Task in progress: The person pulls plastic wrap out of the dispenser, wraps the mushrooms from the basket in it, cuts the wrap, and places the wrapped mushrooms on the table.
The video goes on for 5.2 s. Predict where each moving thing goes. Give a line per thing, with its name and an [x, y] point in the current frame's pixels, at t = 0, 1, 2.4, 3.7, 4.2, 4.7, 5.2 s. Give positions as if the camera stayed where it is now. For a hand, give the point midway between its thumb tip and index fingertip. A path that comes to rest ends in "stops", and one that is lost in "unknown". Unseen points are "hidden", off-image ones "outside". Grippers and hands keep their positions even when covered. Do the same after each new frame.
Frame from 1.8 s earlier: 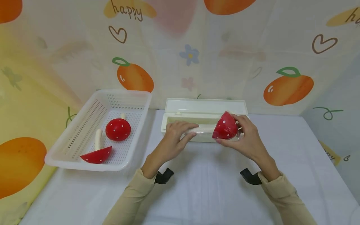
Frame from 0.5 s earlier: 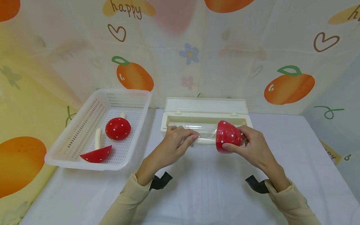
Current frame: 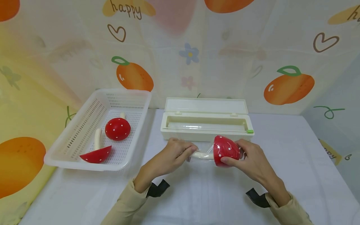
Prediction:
red toy mushroom with white stem: [222, 152] [216, 162] [214, 158] stops
clear plastic wrap sheet: [206, 148] [205, 156] stops
left hand: [193, 152] [193, 165] [190, 154] [227, 128] [244, 127] [250, 130] [243, 131]
right hand: [222, 153] [216, 162] [234, 147] [240, 129] stops

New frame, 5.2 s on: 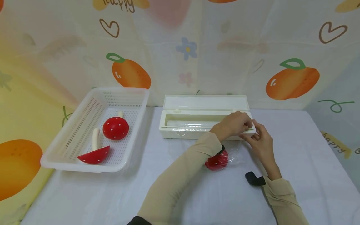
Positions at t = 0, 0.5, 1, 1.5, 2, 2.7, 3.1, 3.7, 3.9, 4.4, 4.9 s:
green sliding cutter: hidden hidden [226, 128] [212, 128] [197, 128] [184, 127] [179, 127] [174, 127] [182, 127] [196, 128] [214, 128]
left hand: [245, 128] [232, 128] [222, 128] [208, 128] [193, 128] [180, 128] [162, 127] [171, 128] [179, 128] [193, 128] [211, 128]

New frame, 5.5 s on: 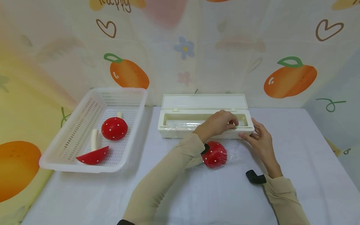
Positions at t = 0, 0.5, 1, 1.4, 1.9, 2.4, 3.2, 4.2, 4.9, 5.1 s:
clear plastic wrap sheet: [217, 154] [217, 154] [217, 154] [217, 154] [217, 154] [217, 154] [206, 155] [206, 159] [207, 164] [209, 165]
green sliding cutter: [236, 127] [242, 127] [249, 127] stops
left hand: [232, 127] [244, 127] [247, 126] [236, 125] [211, 124] [192, 128] [179, 133] [184, 138] [194, 154] [197, 162]
right hand: [242, 127] [242, 127] [242, 128] [242, 126] [242, 127] [242, 127] [238, 134] [236, 136] [227, 151] [225, 155]

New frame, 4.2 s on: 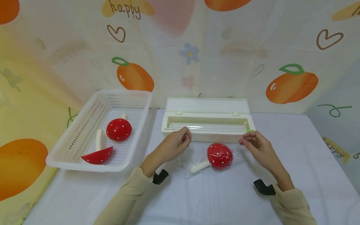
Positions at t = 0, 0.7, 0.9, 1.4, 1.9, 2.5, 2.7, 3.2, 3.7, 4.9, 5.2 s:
red toy mushroom with white stem: [217, 157] [217, 157] [218, 159] [217, 160] [217, 160] [219, 160] [221, 161] [224, 163] [224, 164] [264, 152] [274, 148]
clear plastic wrap sheet: [212, 153] [213, 158] [215, 159] [212, 159] [214, 161] [217, 161] [219, 162] [220, 165] [219, 166] [259, 154] [269, 150]
left hand: [187, 140] [196, 156] [199, 163] [207, 174] [201, 165] [201, 163] [206, 164] [205, 163] [196, 168] [192, 150] [184, 140]
right hand: [239, 140] [229, 154] [227, 157] [226, 159] [228, 160] [228, 154] [228, 156] [229, 152] [229, 153] [273, 143] [284, 138]

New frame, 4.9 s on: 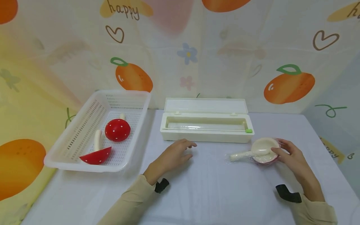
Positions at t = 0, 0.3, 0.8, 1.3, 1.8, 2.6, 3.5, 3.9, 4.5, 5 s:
red toy mushroom with white stem: [262, 152] [271, 147] [286, 140] [282, 141] stops
clear plastic wrap sheet: [256, 153] [266, 149] [281, 144] [286, 143] stops
left hand: [191, 150] [183, 140] [177, 129] [174, 126] [175, 126] [176, 128] [175, 123] [174, 125] [174, 124] [173, 121]
right hand: [270, 142] [281, 137] [300, 132] [285, 124] [240, 124] [230, 131] [232, 127] [231, 127] [233, 126] [234, 123]

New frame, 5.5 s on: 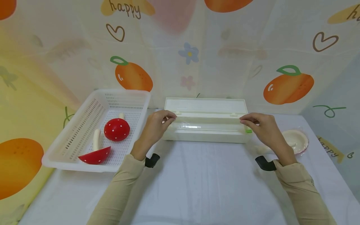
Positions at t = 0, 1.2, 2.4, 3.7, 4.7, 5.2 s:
clear plastic wrap sheet: [208, 122] [209, 121] [211, 121] [211, 139] [211, 160] [209, 166]
left hand: [172, 119] [169, 112] [165, 112] [159, 147] [160, 182] [164, 193]
right hand: [237, 121] [246, 116] [255, 121] [263, 155] [261, 189] [250, 199]

